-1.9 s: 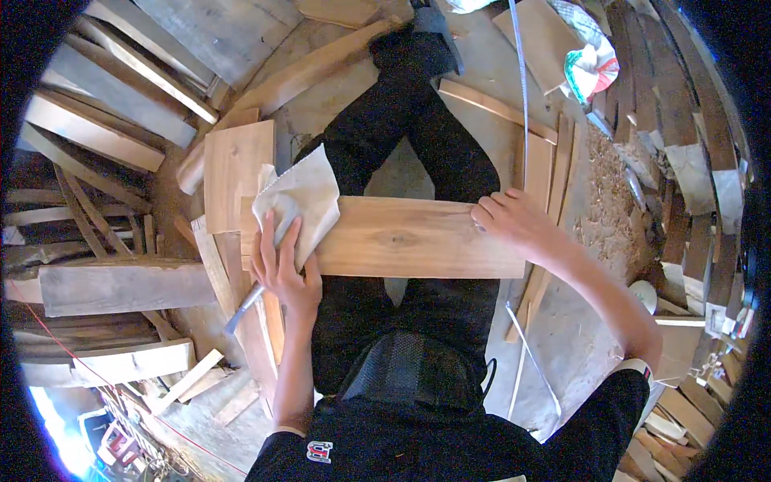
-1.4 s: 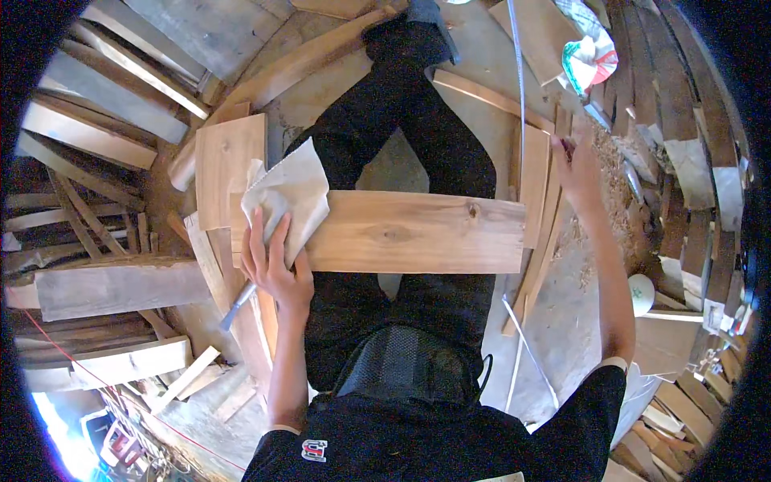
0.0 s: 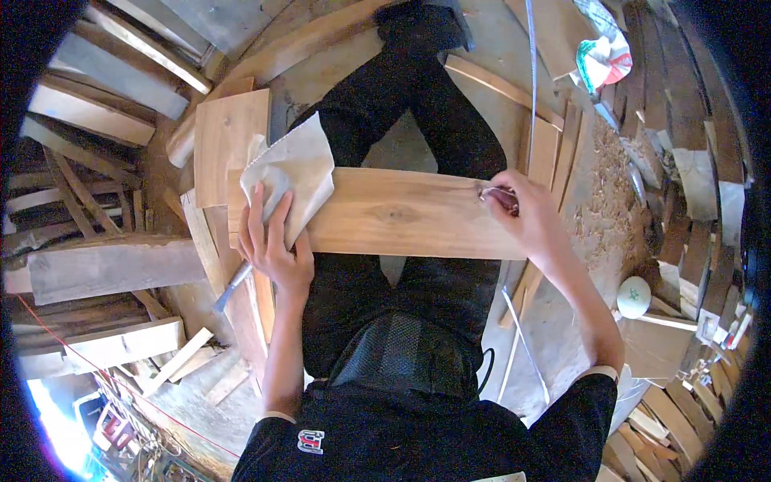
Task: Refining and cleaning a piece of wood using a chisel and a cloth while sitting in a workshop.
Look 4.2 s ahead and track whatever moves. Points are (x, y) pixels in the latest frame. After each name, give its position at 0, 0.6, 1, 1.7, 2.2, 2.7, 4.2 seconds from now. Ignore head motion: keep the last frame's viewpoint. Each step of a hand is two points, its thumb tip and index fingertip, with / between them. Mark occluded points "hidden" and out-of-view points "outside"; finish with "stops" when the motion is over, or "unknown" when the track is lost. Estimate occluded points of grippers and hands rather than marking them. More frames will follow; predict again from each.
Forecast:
small dark red sandpaper piece: (504, 198) (528, 167) (500, 196) (534, 160) (492, 187) (521, 178) (486, 189)
right hand: (494, 195)/(498, 184) (513, 154)/(517, 148) (490, 197)/(496, 189) (510, 152)/(517, 149) (487, 187)/(493, 181) (506, 173)/(512, 165) (487, 193)/(492, 186)

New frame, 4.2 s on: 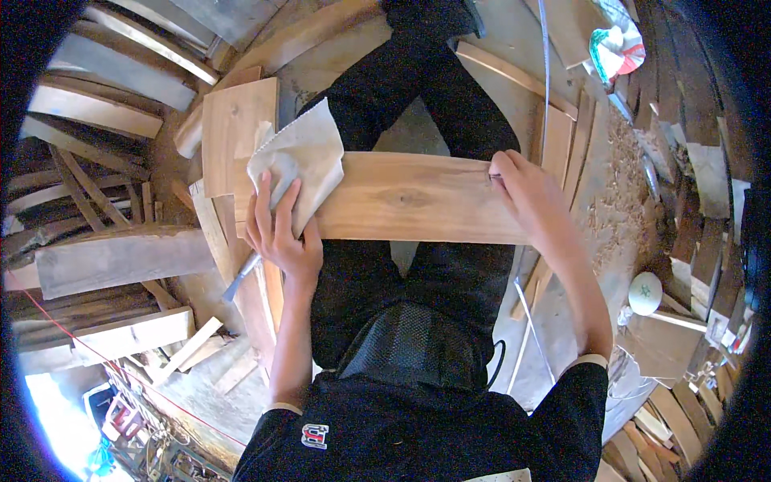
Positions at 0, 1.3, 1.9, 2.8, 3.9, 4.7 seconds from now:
white cloth: (299, 160) (298, 161) (357, 177) (450, 208) (272, 155) (378, 153)
light wooden plank with knots: (393, 196) (393, 196) (393, 196) (374, 195) (402, 198) (390, 194)
small dark red sandpaper piece: (496, 177) (506, 181) (516, 190) (544, 164) (504, 204) hidden
right hand: (498, 181)/(503, 174) (498, 180)/(505, 172) (505, 181)/(513, 176) (529, 150)/(536, 147) (499, 198)/(508, 187) (401, 185)/(424, 127)

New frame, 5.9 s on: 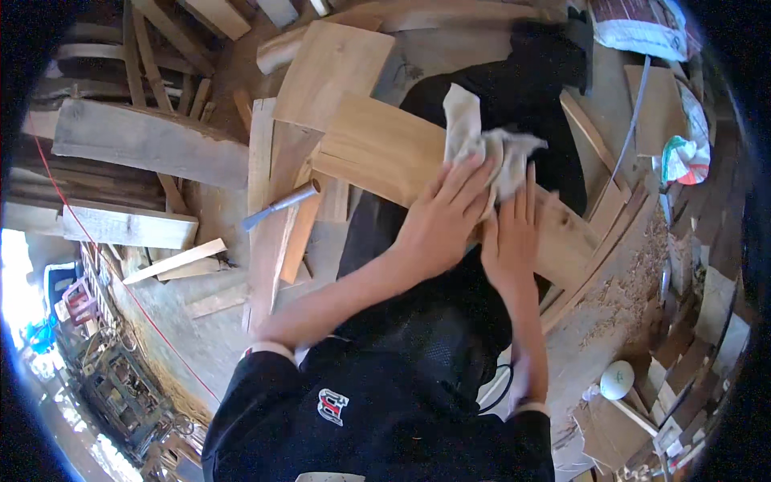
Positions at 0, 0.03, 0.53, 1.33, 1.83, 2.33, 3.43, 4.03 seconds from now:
white cloth: (488, 151) (484, 140) (460, 168) (502, 152) (435, 152) (482, 173) (587, 220) (434, 221)
light wooden plank with knots: (460, 181) (458, 180) (470, 191) (469, 185) (471, 194) (486, 198) (464, 190) (464, 208)
left hand: (455, 211)/(475, 184) (465, 203)/(483, 175) (442, 227)/(460, 187) (487, 212)/(500, 180) (420, 202)/(426, 164) (448, 288)/(451, 192) (420, 192)/(432, 138) (406, 279)/(416, 199)
right hand: (496, 213)/(518, 179) (496, 199)/(517, 166) (521, 233)/(553, 200) (525, 186)/(555, 157) (485, 215)/(519, 176) (494, 236)/(507, 176) (605, 222)/(602, 214) (384, 267)/(397, 216)

